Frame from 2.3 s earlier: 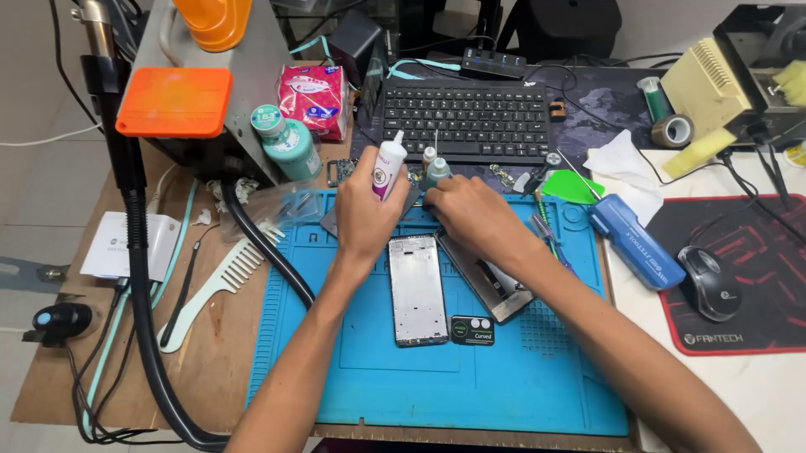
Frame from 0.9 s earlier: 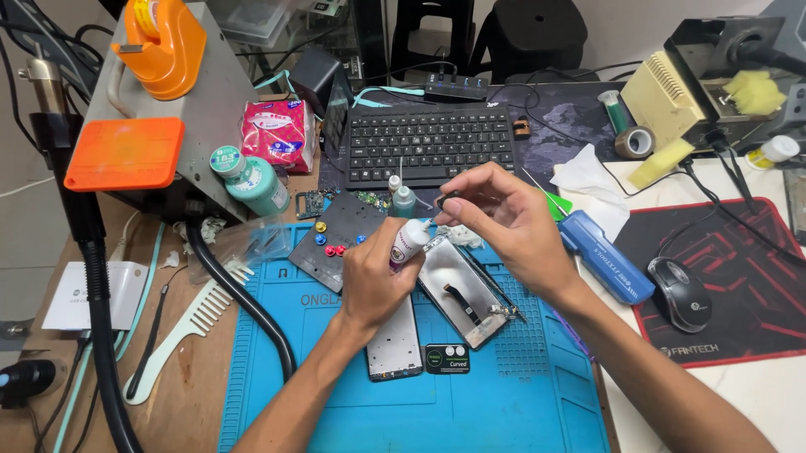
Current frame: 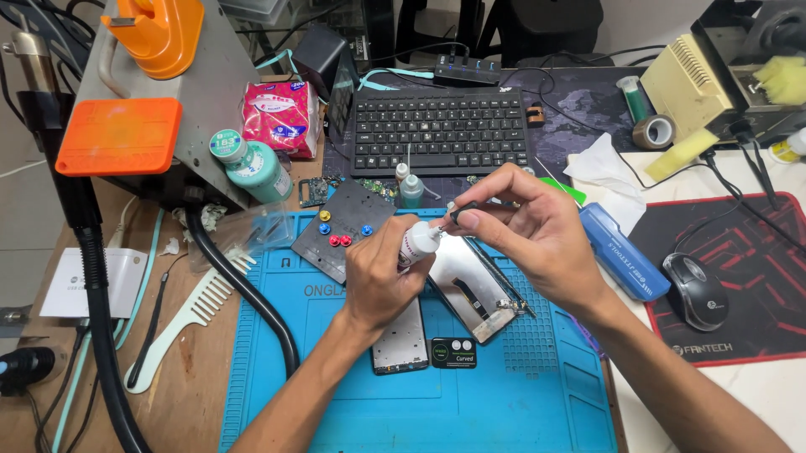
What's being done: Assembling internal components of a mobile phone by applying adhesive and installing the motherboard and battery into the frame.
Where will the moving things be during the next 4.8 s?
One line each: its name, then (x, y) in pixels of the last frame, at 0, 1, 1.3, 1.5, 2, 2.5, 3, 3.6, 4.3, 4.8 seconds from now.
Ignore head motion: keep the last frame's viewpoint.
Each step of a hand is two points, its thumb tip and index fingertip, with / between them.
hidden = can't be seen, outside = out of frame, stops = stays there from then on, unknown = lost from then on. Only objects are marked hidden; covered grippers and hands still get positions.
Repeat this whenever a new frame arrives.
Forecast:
white and purple glue tube: (417, 244) (433, 250) (431, 248) (423, 243) (426, 235) (408, 234) (428, 234) (589, 171) (601, 173) (609, 189)
small black glue cap: (462, 214) hidden hidden hidden hidden (440, 215) (427, 188) hidden hidden (578, 145)
left hand: (427, 237)/(420, 228) (433, 251)/(429, 233) (429, 253)/(429, 231) (429, 252)/(426, 224) (420, 246)/(412, 230) (418, 248)/(411, 253) (445, 260)/(437, 232) (536, 273)/(537, 255) (611, 285)/(609, 267) (536, 271)/(532, 253)
right hand: (466, 218)/(462, 205) (443, 228)/(472, 261) (457, 231)/(460, 244) (449, 233)/(461, 243) (457, 215)/(474, 256) (450, 232)/(465, 232) (437, 250)/(434, 214) (574, 191)/(586, 172) (587, 177)/(614, 166) (529, 208)/(518, 217)

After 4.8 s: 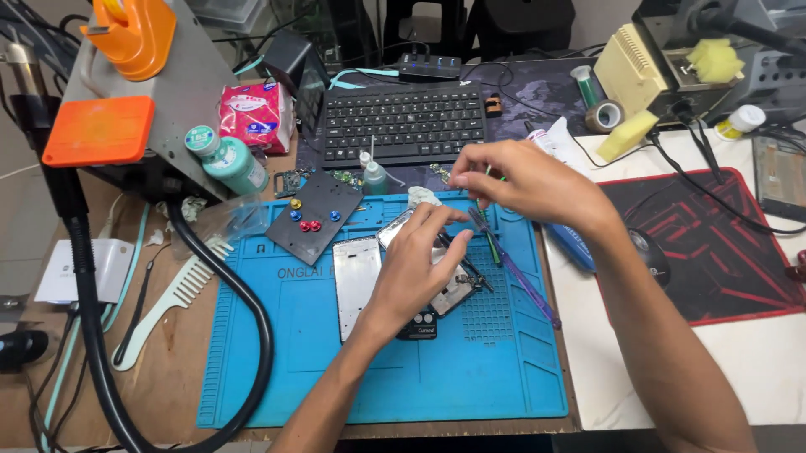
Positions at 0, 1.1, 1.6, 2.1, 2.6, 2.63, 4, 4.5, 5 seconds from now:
black-edged metal phone frame: (358, 284) (348, 292) (328, 295) (361, 319) (368, 224) (366, 219) (353, 163) (319, 155) (342, 163)
small shiny metal part: (469, 279) (469, 279) (469, 279) (469, 279) (469, 279) (469, 279) hidden hidden (462, 263)
left hand: (469, 232)/(468, 219) (383, 321)/(333, 300) (351, 342)/(285, 308) (348, 380)/(259, 277) (393, 264)/(386, 189) (389, 248)/(385, 183) (384, 178)/(340, 149) (351, 162)/(315, 141) (371, 172)/(338, 147)
right hand: (462, 177)/(455, 187) (349, 231)/(339, 229) (331, 254)/(318, 220) (384, 282)/(342, 243) (426, 212)/(411, 183) (433, 208)/(421, 182) (413, 284)/(427, 232) (387, 265)/(398, 222) (467, 279)/(468, 260)

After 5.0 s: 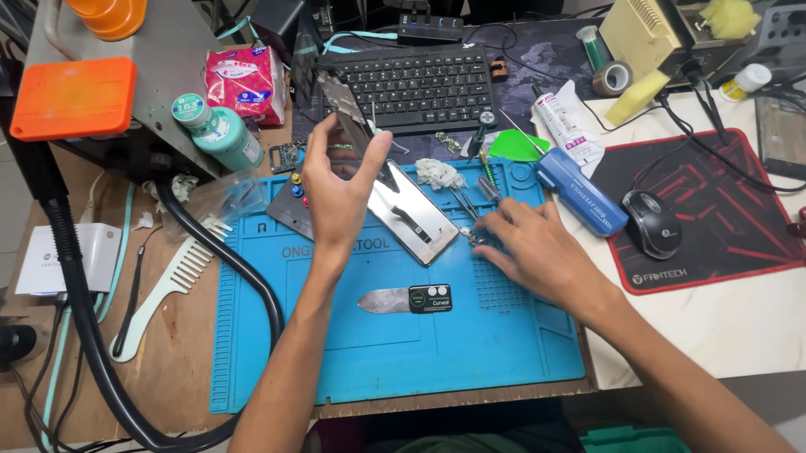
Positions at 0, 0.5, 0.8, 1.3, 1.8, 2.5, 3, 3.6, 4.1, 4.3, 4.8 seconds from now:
black-edged metal phone frame: (356, 128) (308, 123) (319, 126) (336, 129) (338, 130) (340, 131) (339, 131) (323, 122) (327, 120) (329, 123) (334, 120)
phone display panel with flex cable: (408, 214) (408, 214) (408, 214) (408, 214) (408, 214) (408, 214) (408, 214) (408, 214) (399, 208) (400, 208) (412, 196)
left hand: (388, 138)/(346, 113) (312, 120)/(322, 111) (299, 117)/(339, 106) (329, 123)/(349, 109) (332, 123)/(352, 111) (333, 122)/(354, 110) (333, 121)/(354, 111) (317, 117)/(336, 103) (337, 117)/(331, 99) (339, 117)/(335, 101) (348, 121)/(342, 102)
right hand: (482, 250)/(482, 231) (419, 160)/(411, 148) (409, 153)/(407, 145) (404, 122)/(402, 123) (381, 111)/(371, 110) (378, 108)/(373, 116) (371, 119)/(371, 124) (409, 200)/(407, 171) (409, 246)/(423, 188) (414, 247)/(427, 187) (414, 242)/(423, 215)

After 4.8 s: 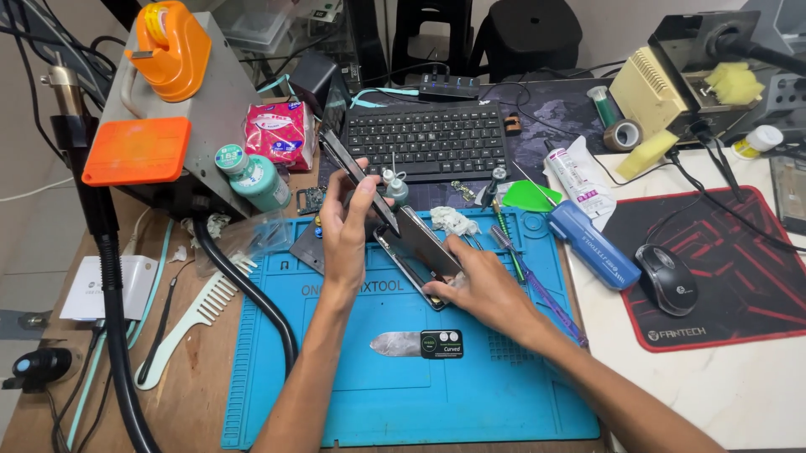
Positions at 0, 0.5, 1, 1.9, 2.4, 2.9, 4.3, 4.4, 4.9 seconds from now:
black-edged metal phone frame: (359, 179) (321, 176) (335, 175) (385, 188) (380, 190) (385, 191) (400, 196) stops
phone display panel with flex cable: (428, 245) (432, 243) (437, 235) (459, 211) (460, 211) (437, 226) (437, 226) (432, 226) (423, 225)
left hand: (372, 182)/(367, 161) (324, 177)/(329, 153) (320, 178)/(348, 158) (385, 195)/(391, 166) (372, 188)/(393, 169) (391, 192)/(387, 169) (403, 196)/(412, 171) (401, 194)/(406, 170) (403, 196)/(401, 168)
right hand: (429, 290)/(439, 264) (433, 275)/(427, 227) (446, 301)/(427, 224) (481, 234)/(458, 197) (467, 246)/(465, 194) (442, 267)/(443, 200) (441, 270)/(444, 208) (437, 277)/(438, 210) (435, 277)/(438, 210)

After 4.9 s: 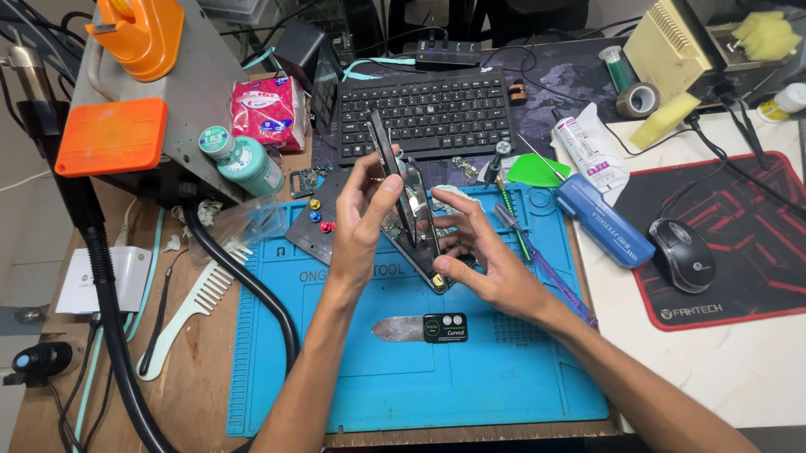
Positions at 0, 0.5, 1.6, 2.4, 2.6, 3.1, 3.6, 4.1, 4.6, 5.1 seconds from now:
black-edged metal phone frame: (393, 179) (422, 197) (436, 204) (446, 204) (446, 206) (437, 204) (440, 256) (515, 169) (486, 178) (460, 192)
phone display panel with flex cable: (421, 208) (459, 189) (460, 190) (464, 194) (464, 196) (441, 206) (442, 259) (515, 172) (486, 180) (460, 194)
left hand: (397, 177)/(396, 146) (434, 201)/(431, 164) (445, 209)/(440, 174) (463, 220)/(432, 176) (464, 221)/(434, 177) (460, 220)/(413, 196) (442, 204)/(443, 207) (435, 211)/(434, 179) (419, 198)/(412, 191) (401, 188)/(391, 178)
right hand: (435, 262)/(437, 190) (456, 233)/(464, 180) (453, 236)/(465, 172) (446, 244)/(451, 181) (443, 250)/(450, 184) (442, 241)/(435, 195) (470, 214)/(461, 207) (587, 169)/(580, 177) (542, 183)/(547, 174) (498, 201)/(503, 191)

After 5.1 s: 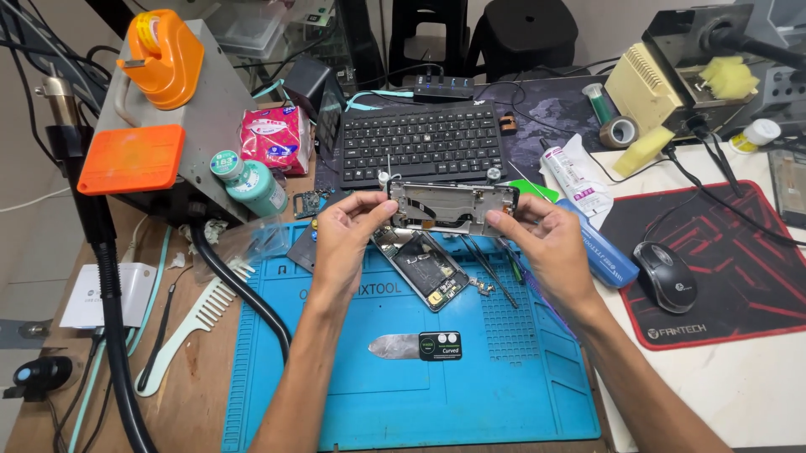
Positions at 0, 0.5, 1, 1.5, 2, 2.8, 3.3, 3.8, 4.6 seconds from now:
black-edged metal phone frame: (453, 209) (463, 210) (480, 219) (462, 256) (457, 265) (446, 238) (446, 233) (440, 226) (327, 187)
phone display panel with flex cable: (453, 211) (463, 212) (480, 222) (463, 259) (458, 268) (447, 240) (448, 236) (441, 229) (330, 188)
left hand: (399, 205)/(390, 196) (407, 215)/(398, 203) (436, 233)/(433, 227) (458, 262)/(458, 257) (467, 250)/(465, 248) (447, 226)/(447, 217) (448, 225)/(448, 213) (442, 223)/(440, 206) (319, 181)/(313, 173)
right hand: (488, 217)/(494, 209) (502, 210)/(508, 207) (518, 198)/(522, 193) (485, 235)/(484, 219) (483, 228)/(485, 218) (468, 245)/(469, 229) (464, 243)/(466, 227) (457, 242)/(455, 228) (420, 264)/(413, 252)

